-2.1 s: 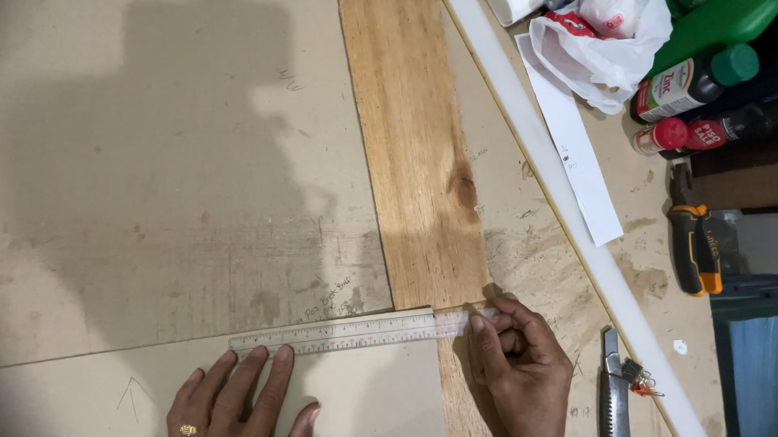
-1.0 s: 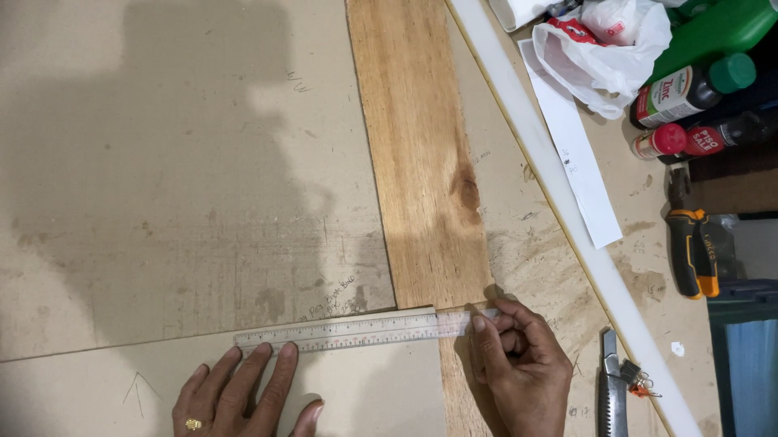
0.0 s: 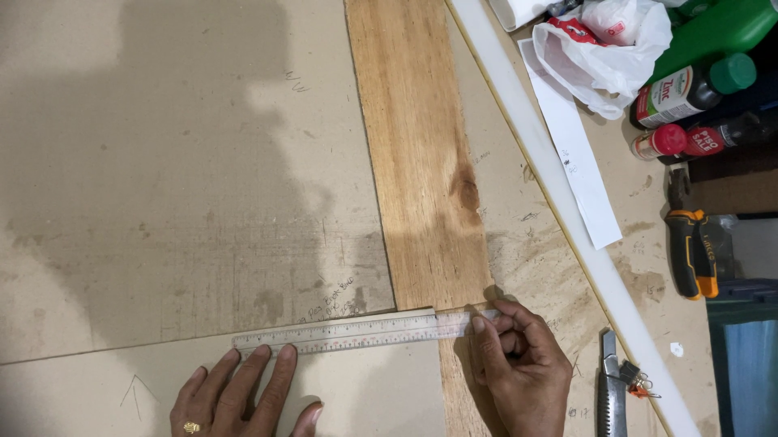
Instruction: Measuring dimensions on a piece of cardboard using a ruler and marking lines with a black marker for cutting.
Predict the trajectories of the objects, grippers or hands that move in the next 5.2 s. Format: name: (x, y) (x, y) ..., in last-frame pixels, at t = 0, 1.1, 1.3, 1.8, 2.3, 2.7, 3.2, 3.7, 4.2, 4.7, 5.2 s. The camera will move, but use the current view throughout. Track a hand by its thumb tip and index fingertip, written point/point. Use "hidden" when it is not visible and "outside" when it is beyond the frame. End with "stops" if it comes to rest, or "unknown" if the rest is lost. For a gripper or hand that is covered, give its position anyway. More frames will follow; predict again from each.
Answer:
clear plastic ruler: (367, 333) (365, 333) (368, 333) (383, 334) (384, 332) (364, 338) (373, 336) stops
left hand: (317, 398)/(288, 351) (317, 398)/(287, 353) (316, 404)/(291, 353) (311, 415)/(282, 365) (313, 413)/(283, 362) (320, 407)/(293, 360) (317, 397)/(295, 355) stops
right hand: (479, 325)/(493, 301) (478, 325)/(491, 303) (482, 318)/(497, 301) (486, 312)/(501, 297) (488, 312)/(500, 298) (486, 320)/(500, 301) stops

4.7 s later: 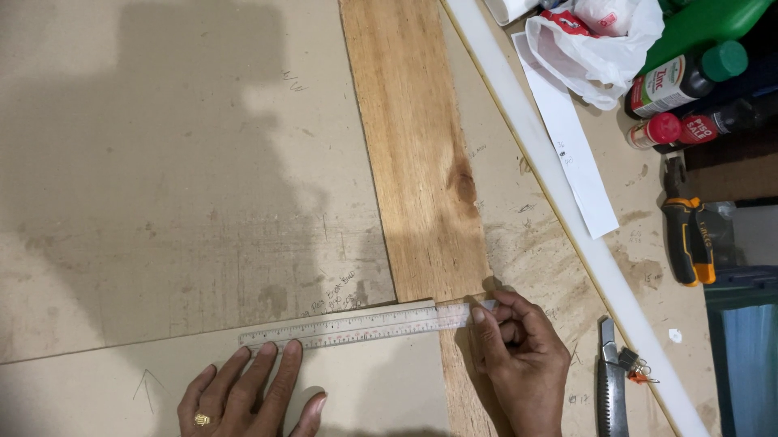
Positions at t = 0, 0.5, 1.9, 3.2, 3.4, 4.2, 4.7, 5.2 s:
clear plastic ruler: (368, 327) (369, 327) (353, 375) (355, 382) (356, 380) (379, 387) (350, 382) (322, 378)
black pen: hidden hidden (567, 378) (207, 356) (208, 354) (200, 360) (198, 359) (375, 325)
left hand: (319, 388)/(294, 348) (319, 389)/(294, 348) outside/(278, 377) outside/(275, 371) outside/(276, 373) outside/(278, 367) outside/(269, 372) outside/(267, 369)
right hand: (478, 316)/(491, 288) (478, 315)/(491, 287) (549, 424)/(565, 374) (188, 391)/(203, 378) (186, 390)/(203, 373) (176, 397)/(202, 378) (178, 392)/(204, 373) (354, 352)/(353, 336)

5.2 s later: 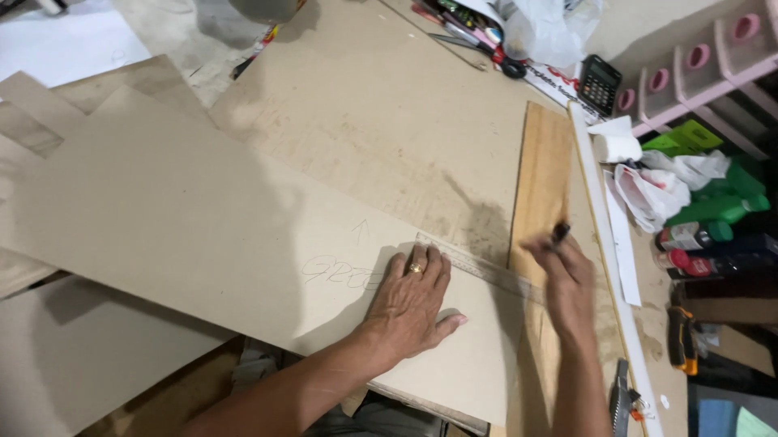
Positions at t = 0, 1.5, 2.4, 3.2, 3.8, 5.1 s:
clear plastic ruler: (486, 271) (465, 405) stops
black pen: (556, 238) outside (567, 435) stops
left hand: (465, 317)/(444, 256) outside/(411, 390) outside/(411, 386) (399, 434)/(414, 387) (404, 434)/(418, 389) (399, 433)/(412, 388)
right hand: (531, 251)/(527, 247) (549, 436)/(555, 436) (548, 432)/(555, 431) (549, 433)/(554, 430) stops

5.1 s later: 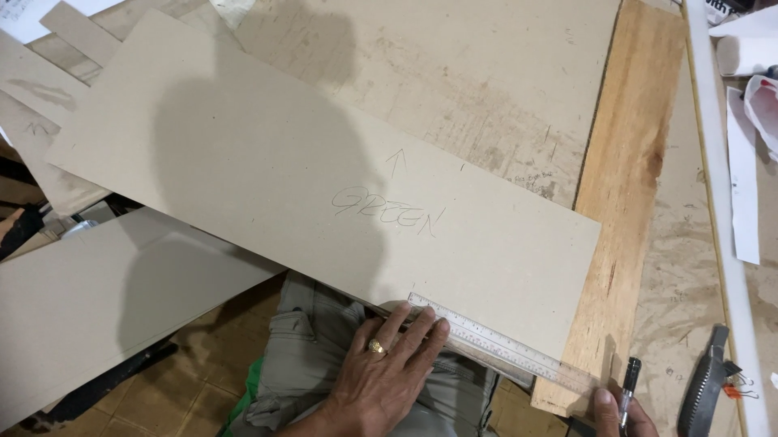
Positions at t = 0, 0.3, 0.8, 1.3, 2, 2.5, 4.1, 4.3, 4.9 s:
left hand: (429, 370)/(443, 327) (429, 371)/(442, 327) (424, 368)/(442, 326) (417, 369)/(441, 326) (422, 369)/(442, 326) (435, 364)/(452, 326) (434, 374)/(459, 330) (437, 375)/(451, 328) (414, 366)/(444, 325)

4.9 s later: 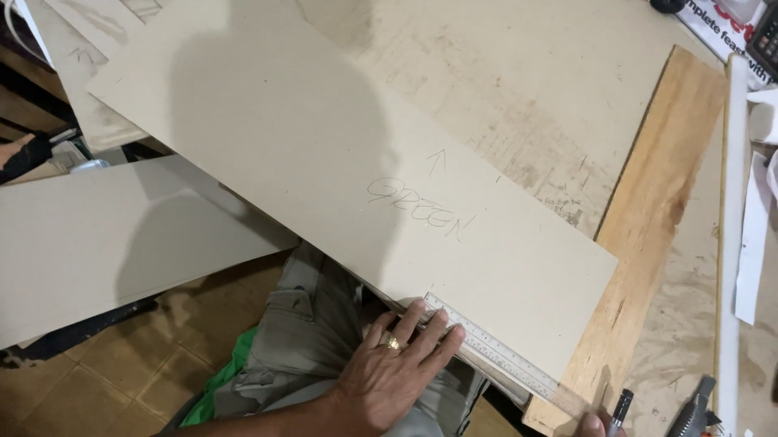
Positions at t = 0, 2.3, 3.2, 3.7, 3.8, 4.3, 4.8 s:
black pen: hidden (614, 429) (598, 428) stops
left hand: (419, 367)/(458, 331) (437, 395)/(470, 339) (453, 379)/(475, 340) (455, 381)/(477, 344) (456, 382)/(479, 343) (458, 382)/(480, 344) (462, 377)/(482, 339)

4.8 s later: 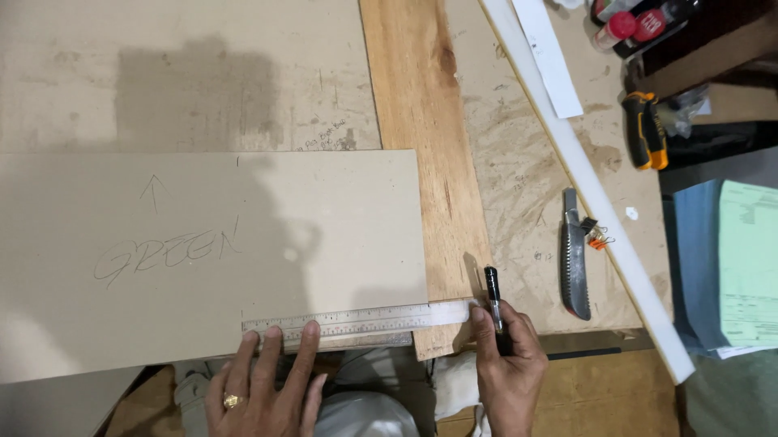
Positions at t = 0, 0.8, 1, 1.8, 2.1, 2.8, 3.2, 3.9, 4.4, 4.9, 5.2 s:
black pen: (496, 308) (513, 251) stops
left hand: (326, 369)/(311, 328) (317, 378)/(306, 331) (292, 379)/(300, 330) (306, 367)/(284, 332) (308, 364)/(286, 330) (295, 377)/(301, 326) (321, 367)/(306, 326) (326, 361)/(311, 324) stops
right hand: (478, 315)/(487, 300) (429, 336)/(432, 304) (429, 337)/(427, 311) (425, 323)/(434, 300) (429, 320)/(437, 297) (429, 331)/(429, 298) (440, 328)/(438, 293) (445, 322)/(443, 290) stops

